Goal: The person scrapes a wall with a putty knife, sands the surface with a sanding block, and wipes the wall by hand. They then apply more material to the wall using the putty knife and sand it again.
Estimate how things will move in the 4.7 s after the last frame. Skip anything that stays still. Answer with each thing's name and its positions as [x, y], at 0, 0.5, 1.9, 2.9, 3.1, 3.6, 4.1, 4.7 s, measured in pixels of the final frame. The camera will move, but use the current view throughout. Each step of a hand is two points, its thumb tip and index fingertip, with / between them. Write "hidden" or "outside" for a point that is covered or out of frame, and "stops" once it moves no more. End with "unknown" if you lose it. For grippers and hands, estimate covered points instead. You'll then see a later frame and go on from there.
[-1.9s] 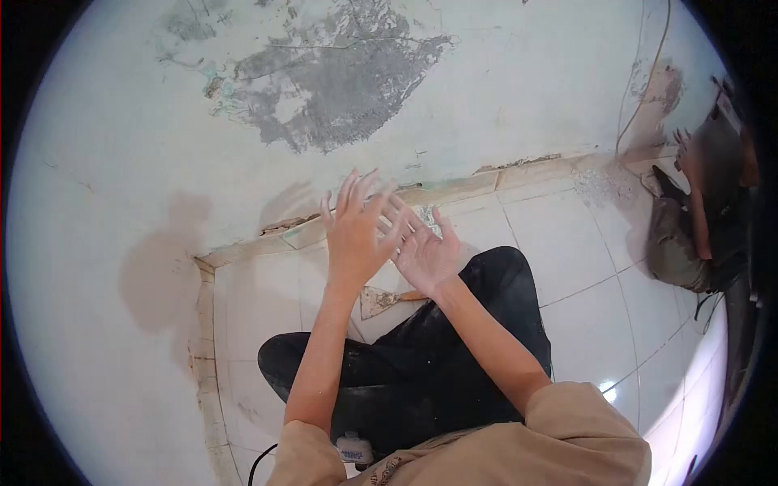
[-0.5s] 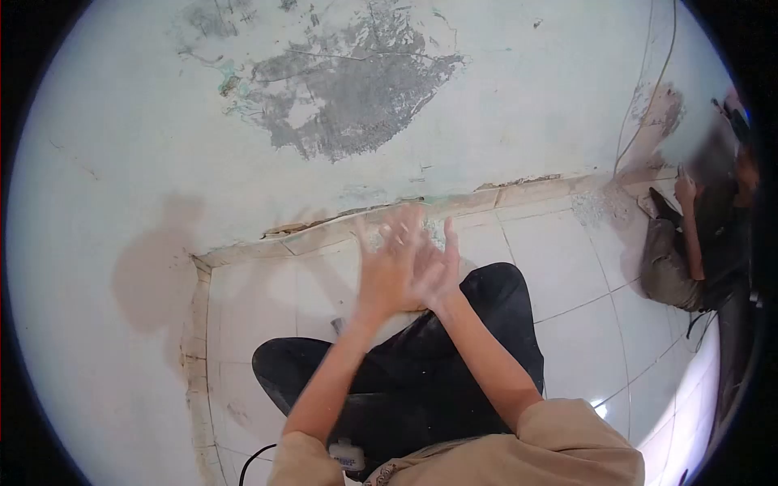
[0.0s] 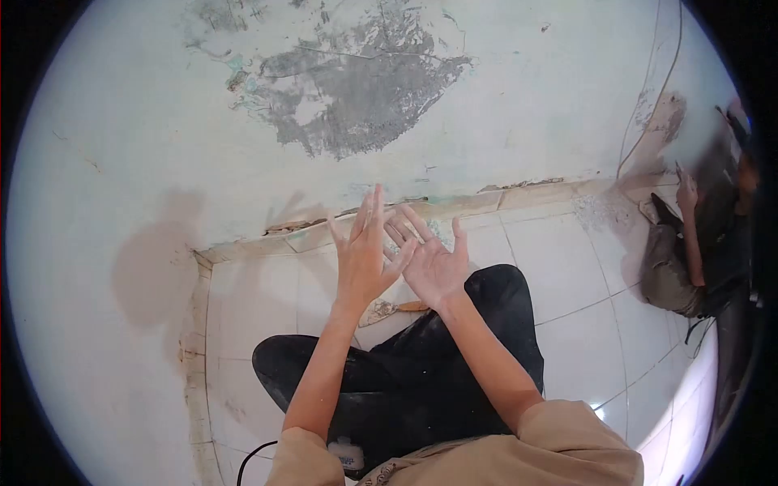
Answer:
putty knife with wooden handle: [391, 309] [391, 309] [391, 309] [391, 309] [391, 309] [391, 309] [383, 302] [421, 203]
long sanding block: [346, 328] [346, 328] [346, 328] [345, 322] [336, 314] [355, 262] [335, 232] [298, 222]
left hand: [412, 240]/[381, 191] [392, 249]/[356, 202] [364, 316]/[350, 299] [340, 322]/[334, 311] [334, 319]/[328, 309] [355, 266]/[354, 260] [332, 233]/[332, 231] [295, 215]/[294, 215]
right hand: [458, 218]/[403, 208] [460, 210]/[415, 195] [372, 221]/[363, 234] [367, 284]/[368, 265] [342, 286]/[341, 259] [408, 193]/[398, 204] [396, 311]/[401, 292] [438, 210]/[440, 205]

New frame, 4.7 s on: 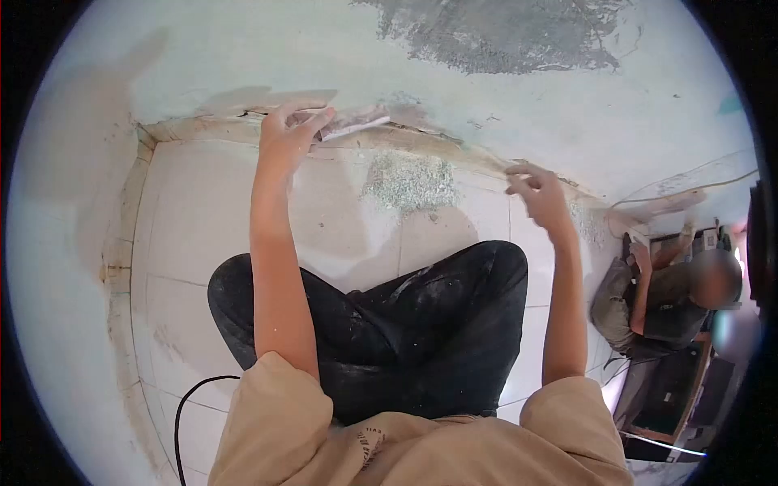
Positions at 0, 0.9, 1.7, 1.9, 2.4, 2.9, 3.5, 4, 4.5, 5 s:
putty knife with wooden handle: [506, 168] [486, 140] [494, 134] [491, 150] [474, 203] [455, 179] [480, 128] [508, 151] [617, 253] [606, 270]
long sanding block: [350, 124] [345, 125] [328, 114] [330, 117] [316, 155] [309, 109] [350, 90] [344, 119] [435, 135] [450, 188]
left hand: [333, 108]/[323, 106] [339, 118]/[333, 113] [318, 110]/[312, 106] [323, 113]/[317, 106] [322, 144]/[317, 138] [297, 128]/[289, 120] [317, 141]/[311, 129] [318, 143]/[309, 131] [338, 111]/[345, 111] [347, 138]/[341, 132]
right hand: [512, 181]/[509, 173] [507, 152]/[505, 145] [516, 143]/[520, 145] [503, 161]/[508, 167] [493, 205]/[499, 194] [517, 148]/[505, 150] [526, 120]/[510, 136] [537, 136]/[526, 159] [660, 280]/[649, 288] outside

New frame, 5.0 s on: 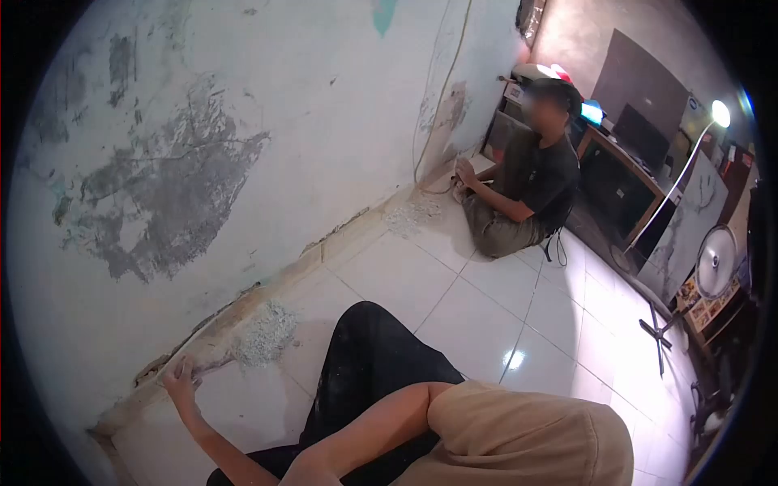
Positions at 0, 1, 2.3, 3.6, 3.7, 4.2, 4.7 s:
putty knife with wooden handle: [387, 263] [340, 368] [253, 395] stops
long sanding block: [208, 362] [191, 352] [194, 340] [207, 316] [218, 305] [199, 314] [191, 327]
left hand: [188, 357]/[185, 354] [172, 357]/[171, 353] [174, 341]/[176, 342] [185, 349]/[176, 347] [183, 355]/[174, 352] stops
right hand: outside [348, 304]/[325, 315] [224, 360]/[222, 350] [207, 310]/[207, 322] [219, 294]/[218, 308] [199, 307]/[198, 317] [190, 322]/[195, 338]

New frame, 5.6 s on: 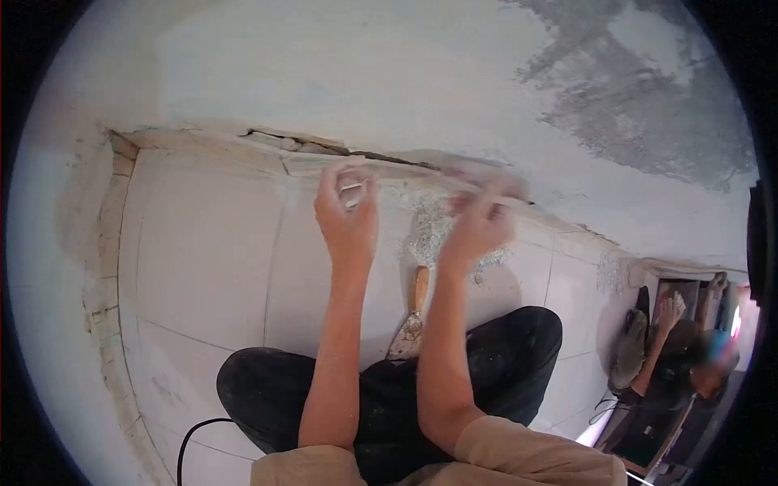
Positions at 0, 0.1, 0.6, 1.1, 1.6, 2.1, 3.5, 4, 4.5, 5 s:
long sanding block: [486, 183] [544, 198] [512, 170] [458, 157] [460, 172] [503, 185] [541, 168] [507, 160] [471, 163] [484, 166]
small sanding pad: [351, 188] [353, 188] [358, 187] [351, 188] [349, 193] [347, 190] [348, 189] [348, 190] [351, 187] [335, 186]
right hand: [496, 177]/[469, 194] [547, 188]/[517, 194] [520, 172]/[506, 186] [457, 158]/[497, 154] [461, 173]/[459, 198] [510, 177]/[495, 188] [527, 169]/[517, 187] [505, 165]/[502, 180] [478, 166]/[476, 180] [485, 172]/[485, 186]

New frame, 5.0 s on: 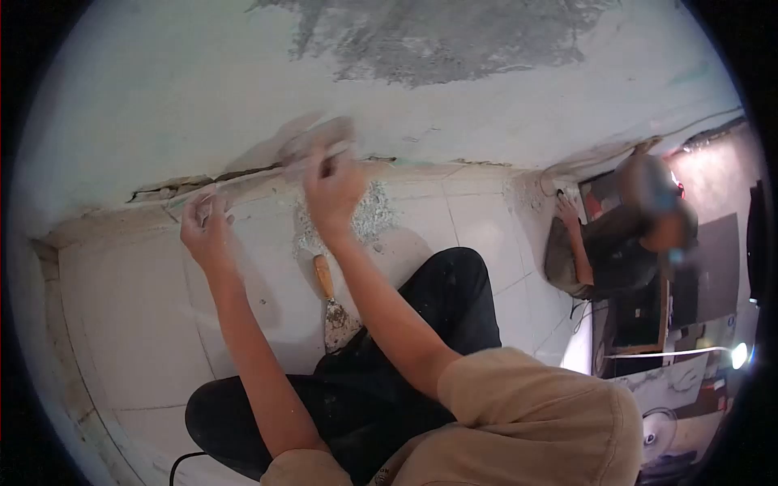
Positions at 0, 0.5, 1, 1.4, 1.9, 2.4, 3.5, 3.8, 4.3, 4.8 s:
long sanding block: [317, 142] [334, 131] [289, 156] [323, 145] [373, 134] [314, 146] [351, 139] [306, 152] [318, 158] [346, 148]
small sanding pad: [205, 211] [218, 205] [225, 203] [220, 204] [215, 205] [218, 201] [206, 209] [205, 210] [195, 214] [192, 212]
left hand: [220, 192]/[214, 190] [231, 185]/[224, 179] [239, 188]/[235, 182] [232, 188]/[229, 185] [227, 189]/[223, 182] [231, 185]/[224, 178] [220, 191]/[213, 182] [217, 195]/[213, 185] [206, 197]/[201, 189] [203, 197]/[199, 188]
right hand: [319, 146]/[326, 159] [336, 131]/[334, 145] [294, 159]/[302, 167] [334, 144]/[338, 166] [372, 133]/[365, 155] [316, 143]/[322, 168] [352, 133]/[343, 159] [307, 156]/[312, 180] [320, 160]/[324, 173] [346, 146]/[341, 174]

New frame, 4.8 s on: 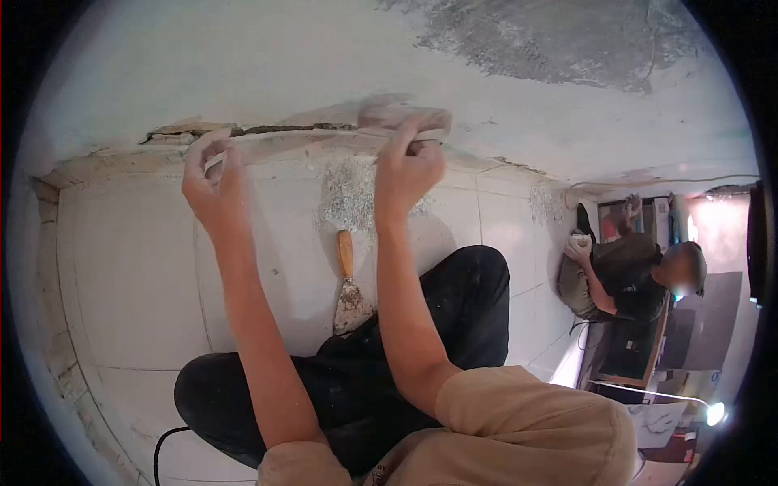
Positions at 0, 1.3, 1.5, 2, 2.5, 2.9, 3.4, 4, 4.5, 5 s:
long sanding block: [405, 122] [340, 121] [378, 106] [372, 108] [373, 108] [402, 110] [404, 110] [345, 110] [385, 108] [413, 111]
small sanding pad: [215, 163] [209, 170] [226, 160] [225, 161] [231, 161] [221, 163] [233, 158] [238, 155] [226, 159] [239, 157]
left hand: [232, 147]/[228, 136] [219, 149]/[217, 142] [237, 143]/[236, 137] [236, 145]/[235, 135] [241, 143]/[238, 134] [230, 145]/[229, 138] [249, 145]/[245, 133] [253, 141]/[248, 128] [243, 139]/[239, 132] [257, 141]/[253, 132]
right hand: [405, 119]/[393, 148] [342, 123]/[347, 146] [384, 103]/[369, 132] [375, 103]/[365, 132] [375, 106]/[368, 134] [401, 103]/[385, 127] [410, 110]/[396, 136] [350, 115]/[348, 137] [381, 103]/[373, 119] [420, 107]/[407, 127]

